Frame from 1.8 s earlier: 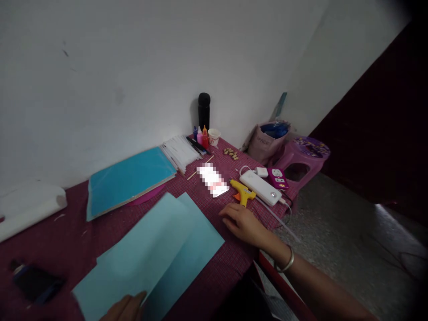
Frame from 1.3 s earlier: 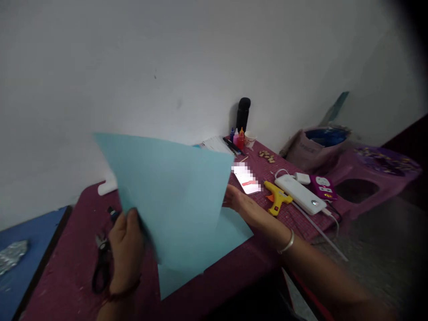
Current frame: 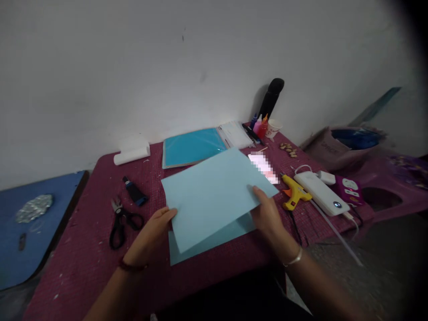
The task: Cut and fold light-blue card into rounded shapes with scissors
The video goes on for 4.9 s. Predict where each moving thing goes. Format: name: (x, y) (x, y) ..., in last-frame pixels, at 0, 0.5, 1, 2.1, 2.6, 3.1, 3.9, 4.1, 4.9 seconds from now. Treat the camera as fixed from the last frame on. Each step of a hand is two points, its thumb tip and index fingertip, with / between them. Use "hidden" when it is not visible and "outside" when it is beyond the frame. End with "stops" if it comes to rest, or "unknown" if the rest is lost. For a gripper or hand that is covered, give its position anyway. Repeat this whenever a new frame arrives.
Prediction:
light-blue card sheet: (215, 194) (200, 176) (189, 148) (191, 155) stops
light-blue card sheet with small dark spot: (211, 238) (211, 238) (211, 238) (207, 209) (201, 222) (200, 213) (201, 211) (201, 212) (202, 207)
left hand: (182, 209)/(181, 213) (163, 189)/(156, 199) (165, 161)/(164, 158) (208, 240)/(213, 234) (181, 262)/(195, 254) (164, 225)/(164, 230) (164, 218)/(161, 223) (163, 217)/(158, 216) (189, 216)/(200, 208)
right hand: (246, 188)/(244, 184) (240, 179)/(242, 181) (224, 159)/(223, 160) (225, 237)/(212, 223) (254, 226)/(242, 230) (237, 199)/(238, 201) (231, 191)/(234, 191) (231, 192)/(234, 189) (235, 191)/(230, 185)

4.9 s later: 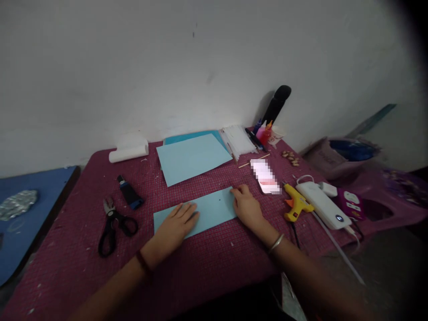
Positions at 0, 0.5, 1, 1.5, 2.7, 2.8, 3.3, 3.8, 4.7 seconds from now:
light-blue card sheet with small dark spot: (201, 212) (191, 218) (197, 216) (198, 216) (197, 215) (198, 215) (198, 213) (208, 212) (213, 216)
black-handled scissors: (113, 223) (113, 223) (113, 223) (113, 223) (113, 223) (113, 223) (113, 223) (113, 223) (107, 216)
left hand: (188, 223)/(200, 215) (229, 218)/(232, 203) (223, 229)/(222, 208) (178, 240)/(175, 218) (181, 241)/(196, 226) (181, 236)/(197, 222) (182, 234)/(193, 219) (170, 230)/(178, 215) (116, 221)/(104, 214)
right hand: (237, 199)/(231, 191) (233, 197)/(228, 190) (214, 201)/(209, 188) (202, 211)/(201, 194) (245, 217)/(239, 203) (244, 221)/(237, 207) (225, 218)/(216, 210) (236, 217)/(224, 209) (217, 229)/(204, 217)

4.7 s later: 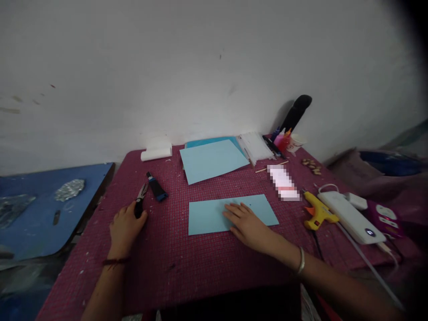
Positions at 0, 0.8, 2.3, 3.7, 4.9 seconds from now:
left hand: (146, 209)/(136, 202) (151, 209)/(139, 196) (219, 222)/(220, 202) (212, 214)/(206, 197) unknown
right hand: (234, 227)/(223, 215) (226, 220)/(220, 206) (245, 219)/(245, 199) (265, 240)/(268, 215) (220, 213)/(216, 197)

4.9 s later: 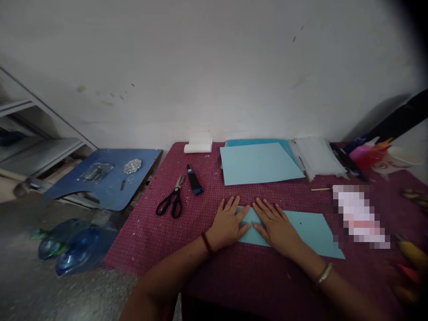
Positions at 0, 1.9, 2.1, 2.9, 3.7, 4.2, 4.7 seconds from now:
stack of shiny plastic flower templates: (132, 166) hidden hidden (305, 222) (198, 166) (131, 173) (134, 176)
clear plastic flower template: hidden hidden hidden (305, 221) (286, 218) (275, 227) (263, 236)
right hand: (255, 224)/(252, 205) (259, 215)/(256, 198) (279, 219)/(269, 196) (304, 225)/(304, 214) (308, 222)/(304, 226) unknown

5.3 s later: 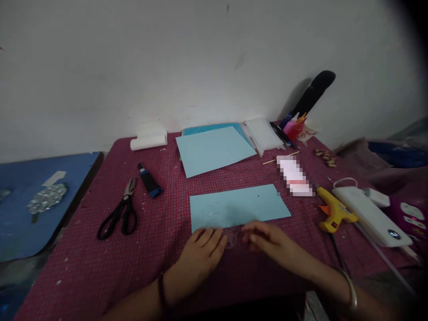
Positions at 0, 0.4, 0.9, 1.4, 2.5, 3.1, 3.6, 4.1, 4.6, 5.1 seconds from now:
left hand: (218, 252)/(226, 238) (223, 254)/(227, 237) (222, 257)/(225, 239) (221, 258)/(226, 240) (231, 277)/(224, 241) (230, 274)/(224, 241) (229, 268)/(223, 239) (227, 262)/(223, 238) stops
right hand: (246, 237)/(239, 235) (243, 236)/(222, 211) (238, 233)/(221, 209) (238, 232)/(221, 209) (237, 233)/(220, 211) (236, 233)/(220, 210) (235, 234)/(220, 210) (235, 236)/(220, 209) (237, 217)/(231, 193) (237, 213)/(229, 201)

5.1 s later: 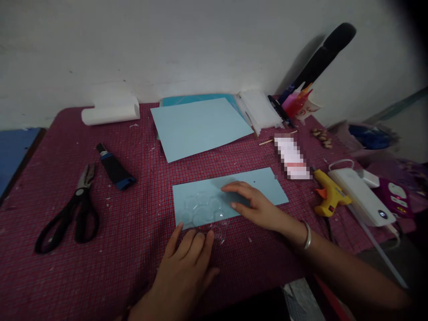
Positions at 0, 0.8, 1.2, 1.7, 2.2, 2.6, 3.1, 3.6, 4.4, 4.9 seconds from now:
left hand: (218, 262)/(215, 235) (223, 279)/(215, 239) (224, 279)/(215, 241) (222, 279)/(215, 242) (217, 262)/(216, 233) (225, 261)/(215, 231) (225, 256)/(219, 222) (223, 255)/(219, 221) (221, 254)/(217, 220) (209, 245)/(215, 220)
right hand: (232, 205)/(221, 191) (229, 213)/(215, 205) (230, 215)/(216, 206) (230, 216)/(216, 205) (229, 216)/(216, 205) (229, 213)/(215, 206) (229, 213)/(215, 206) (224, 211)/(212, 201) (264, 153)/(255, 149) (287, 126)/(286, 124)

